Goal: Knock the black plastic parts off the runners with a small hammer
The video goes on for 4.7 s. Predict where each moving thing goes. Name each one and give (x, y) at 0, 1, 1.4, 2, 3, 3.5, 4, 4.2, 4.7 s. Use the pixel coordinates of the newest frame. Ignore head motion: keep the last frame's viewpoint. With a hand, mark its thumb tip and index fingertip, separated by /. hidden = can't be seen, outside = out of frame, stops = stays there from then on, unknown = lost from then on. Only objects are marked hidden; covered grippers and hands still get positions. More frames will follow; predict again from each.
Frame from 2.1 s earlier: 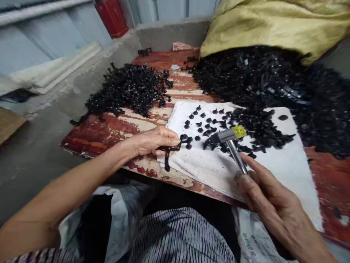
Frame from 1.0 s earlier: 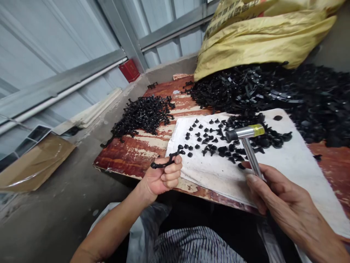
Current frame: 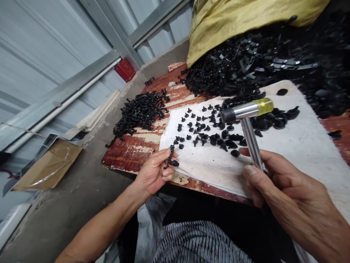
black plastic runner: (170, 159) (176, 159) (176, 160) (176, 160) (176, 161) (186, 156) (194, 155) (194, 154) (186, 148)
left hand: (176, 149)/(174, 155) (180, 148)/(174, 155) (180, 148)/(175, 156) (180, 148)/(174, 156) (181, 148)/(175, 157) (185, 142)/(184, 155) (194, 144)/(189, 156) (193, 143)/(187, 156) (187, 138)/(183, 151)

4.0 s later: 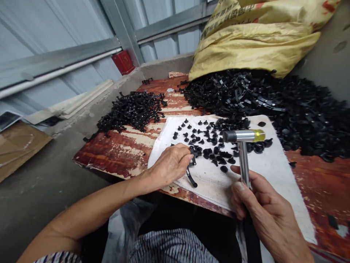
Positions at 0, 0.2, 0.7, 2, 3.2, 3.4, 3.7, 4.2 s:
small hammer with yellow and black tips: (244, 169) (244, 169) (246, 170) (246, 172) (225, 167) (202, 161) (201, 162) (197, 162)
black plastic runner: (190, 166) (190, 165) (185, 158) (179, 172) stops
left hand: (191, 155)/(185, 166) (190, 154)/(184, 166) (186, 149)/(181, 161) (188, 163)/(179, 173) (179, 162)/(176, 172) (181, 162)/(174, 173) (182, 163)/(175, 173) (182, 165)/(176, 174)
right hand: (236, 179)/(228, 169) (234, 179)/(228, 169) (235, 180)/(229, 169) (235, 181)/(231, 169) (230, 192)/(219, 158) (232, 194)/(206, 161) (227, 195)/(200, 165) (227, 194)/(201, 163)

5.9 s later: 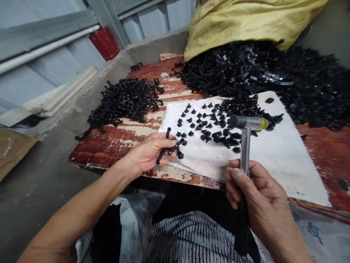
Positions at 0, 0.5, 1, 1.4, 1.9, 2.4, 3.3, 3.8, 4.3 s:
small hammer with yellow and black tips: (244, 159) (246, 159) (245, 158) (245, 158) (244, 157) (243, 157) (210, 150) (216, 140) (207, 141)
black plastic runner: (170, 149) (173, 143) stops
right hand: (231, 165)/(229, 164) (233, 165)/(230, 165) (231, 164)/(230, 164) (230, 165)/(229, 165) (230, 163)/(228, 163) (229, 163)/(228, 164) (222, 169)/(206, 141) (227, 166)/(214, 131) (227, 167)/(209, 138)

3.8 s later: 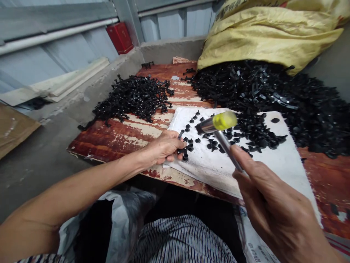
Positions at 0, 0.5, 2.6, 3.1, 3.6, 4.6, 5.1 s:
small hammer with yellow and black tips: (230, 152) (218, 151) hidden (235, 158) stops
left hand: (185, 145)/(183, 144) (185, 145)/(183, 145) (178, 142)/(178, 148) stops
right hand: (234, 178)/(232, 144) (234, 178)/(222, 148) unknown

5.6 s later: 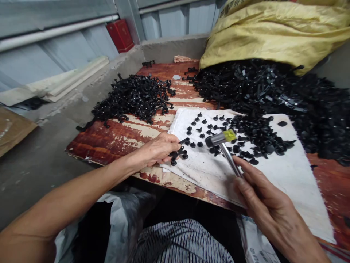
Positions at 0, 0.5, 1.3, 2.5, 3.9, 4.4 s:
small hammer with yellow and black tips: (233, 164) (225, 142) (221, 138) (244, 161) (238, 161) (240, 163)
black plastic runner: (178, 152) (177, 151) (178, 155) (185, 152) stops
left hand: (178, 147)/(178, 152) (179, 147)/(178, 151) (184, 151)/(180, 158) (190, 147)/(187, 154) (189, 148)/(183, 155) (192, 146)/(184, 152)
right hand: (237, 178)/(229, 156) (227, 164)/(212, 135) (209, 148)/(205, 142) (234, 166)/(230, 173) (236, 170)/(226, 165) (242, 172)/(234, 161)

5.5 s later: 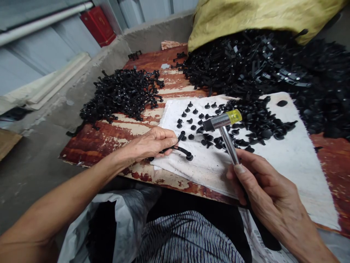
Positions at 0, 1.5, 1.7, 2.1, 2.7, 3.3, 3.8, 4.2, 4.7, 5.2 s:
small hammer with yellow and black tips: (233, 153) (221, 140) (206, 137) (206, 135) (274, 140) (301, 144) (304, 146) (310, 148) (316, 159) (299, 173)
black plastic runner: (174, 147) (175, 148) (175, 149) (176, 149) (130, 96) (119, 90) stops
black plastic runner: hidden hidden hidden hidden hidden hidden (239, 2) (224, 73) (272, 168) (240, 180)
left hand: (180, 143)/(172, 150) (179, 143)/(169, 151) (177, 143)/(168, 151) (176, 143)/(170, 152) (130, 89)/(130, 94) (229, 67)/(227, 65) (219, 19)/(221, 17) (208, 61)/(208, 62) (275, 172)/(241, 174) (221, 188)/(219, 175)
right hand: (234, 164)/(226, 151) (230, 163)/(215, 134) (227, 164)/(208, 134) (227, 166)/(204, 134) (263, 145)/(263, 127) (294, 146)/(287, 139) (302, 146)/(283, 143) (300, 146)/(282, 149) (295, 155)/(288, 151) (272, 173)/(269, 170)

